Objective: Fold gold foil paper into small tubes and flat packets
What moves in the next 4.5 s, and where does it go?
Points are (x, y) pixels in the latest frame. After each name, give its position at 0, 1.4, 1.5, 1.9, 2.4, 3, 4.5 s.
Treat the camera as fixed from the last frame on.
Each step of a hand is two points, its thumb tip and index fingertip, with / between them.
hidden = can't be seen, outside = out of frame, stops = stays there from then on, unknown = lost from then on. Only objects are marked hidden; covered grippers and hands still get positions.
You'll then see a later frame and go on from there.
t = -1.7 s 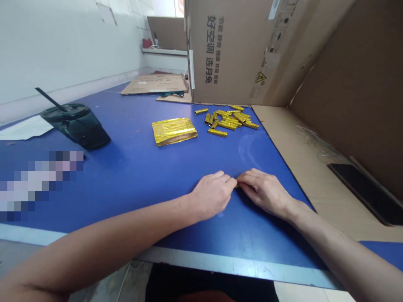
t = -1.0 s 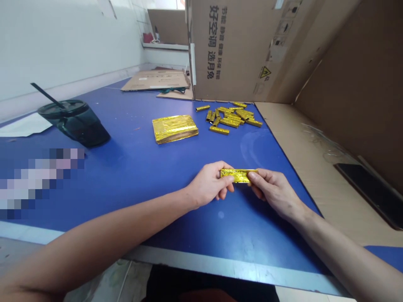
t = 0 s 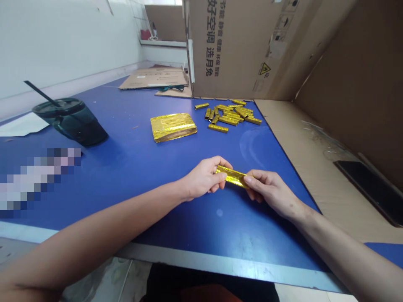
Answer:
folded gold foil paper: (232, 176) (220, 179) (221, 180) (220, 182) (221, 179) (223, 183) (229, 185)
left hand: (228, 176)/(231, 172) (214, 172)/(221, 164) (220, 173)/(225, 173) (222, 193)/(230, 177) (221, 188)/(225, 165) (216, 212)/(218, 181) (219, 189)/(218, 189)
right hand: (242, 179)/(248, 193) (222, 221)/(216, 195) (222, 222)/(216, 194) (222, 224)/(216, 195) (222, 220)/(217, 195) (232, 201)/(226, 190) (240, 191)/(230, 186)

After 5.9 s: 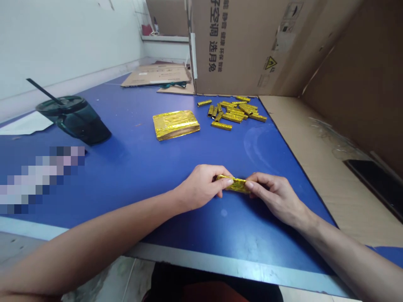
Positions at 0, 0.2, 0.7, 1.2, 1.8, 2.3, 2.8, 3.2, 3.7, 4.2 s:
folded gold foil paper: (235, 184) (235, 187) (237, 184) (244, 194) (240, 183) (242, 178) (240, 169) (241, 169) (238, 172) (236, 174)
left hand: (231, 181)/(232, 185) (231, 182)/(231, 187) (229, 176)/(229, 185) (238, 191)/(239, 197) (226, 170)/(227, 178) (232, 174)/(225, 178) (226, 169)/(226, 170) (225, 172)/(226, 172) (224, 178)/(224, 176) (224, 183)/(226, 180)
right hand: (246, 182)/(246, 193) (244, 183)/(244, 194) (246, 188)/(249, 199) (235, 203)/(246, 215) (245, 189)/(247, 204) (245, 187)/(245, 203) (256, 178)/(257, 177) (258, 176)/(257, 169) (254, 180)/(251, 181) (250, 184)/(247, 187)

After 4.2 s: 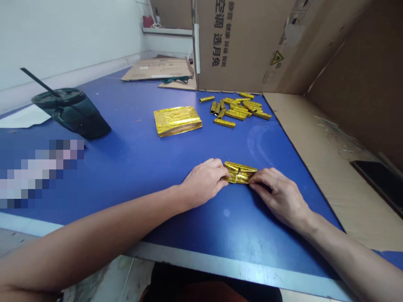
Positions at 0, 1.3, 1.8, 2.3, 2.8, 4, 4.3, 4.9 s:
folded gold foil paper: (239, 173) (238, 173) (239, 174) (239, 178) (236, 181) (232, 184) stops
left hand: (227, 182)/(229, 179) (223, 172)/(224, 175) (224, 173)/(225, 172) (223, 172)/(222, 175) (233, 190)/(228, 177) (229, 191)/(228, 169) (230, 195)/(227, 170) (228, 193)/(224, 162)
right hand: (253, 184)/(250, 187) (251, 178)/(247, 181) (244, 191)/(248, 190) (232, 210)/(237, 201) (227, 229)/(230, 213) (248, 177)/(246, 182) (226, 179)/(228, 150) (221, 170)/(221, 145)

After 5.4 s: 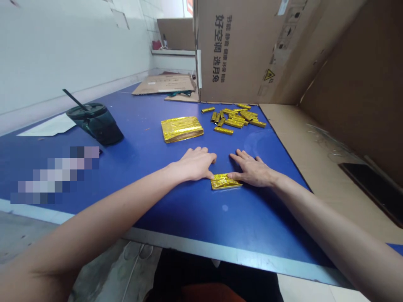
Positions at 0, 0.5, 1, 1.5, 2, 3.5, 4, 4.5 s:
folded gold foil paper: (226, 180) (224, 180) (227, 171) (228, 171) (228, 173) (226, 164) stops
left hand: (214, 176)/(215, 164) (221, 173)/(219, 173) (225, 163)/(227, 164) (226, 168)/(230, 165) (228, 165)/(226, 168) (226, 158)/(225, 162) (224, 158)/(225, 160) (227, 160)/(226, 162)
right hand: (229, 175)/(231, 155) (228, 173)/(228, 165) (232, 164)/(237, 174) (231, 164)/(236, 173) (230, 165)/(235, 174) (231, 167)/(238, 165) (233, 162)/(236, 161) (232, 165)/(235, 167)

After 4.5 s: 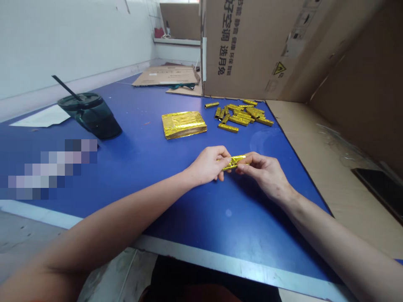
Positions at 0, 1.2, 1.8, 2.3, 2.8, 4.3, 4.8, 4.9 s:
folded gold foil paper: (233, 163) (234, 165) (232, 164) (220, 166) (222, 168) (228, 171) (234, 172) (236, 170)
left hand: (231, 160)/(230, 163) (231, 165)/(233, 167) (230, 163)/(229, 165) (219, 165)/(215, 165) (223, 192)/(223, 167) unknown
right hand: (237, 167)/(240, 169) (236, 166)/(241, 165) (240, 159)/(241, 162) (218, 192)/(222, 168) (214, 200)/(222, 168) (217, 223)/(223, 183) (237, 198)/(234, 173) (240, 193)/(236, 171)

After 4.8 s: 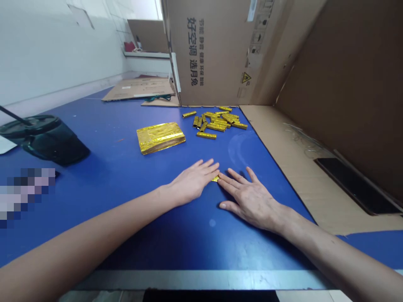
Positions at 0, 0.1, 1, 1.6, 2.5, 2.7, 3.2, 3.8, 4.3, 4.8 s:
folded gold foil paper: (216, 179) (217, 177) (214, 181) (215, 180) (216, 181) (217, 181) (213, 186) stops
left hand: (204, 181)/(219, 172) (206, 187)/(218, 177) (220, 234)/(218, 190) (222, 235)/(217, 189) (220, 238)/(217, 192) (218, 237)/(217, 192) (211, 226)/(213, 189) (205, 223)/(213, 192) (208, 240)/(213, 194) (206, 240)/(210, 194)
right hand: (221, 205)/(216, 180) (223, 200)/(218, 178) (216, 209)/(215, 181) (217, 211)/(216, 181) (220, 201)/(220, 174) (220, 200)/(221, 174) (217, 219)/(213, 182) (218, 212)/(217, 182) (220, 213)/(216, 182) (215, 221)/(212, 183)

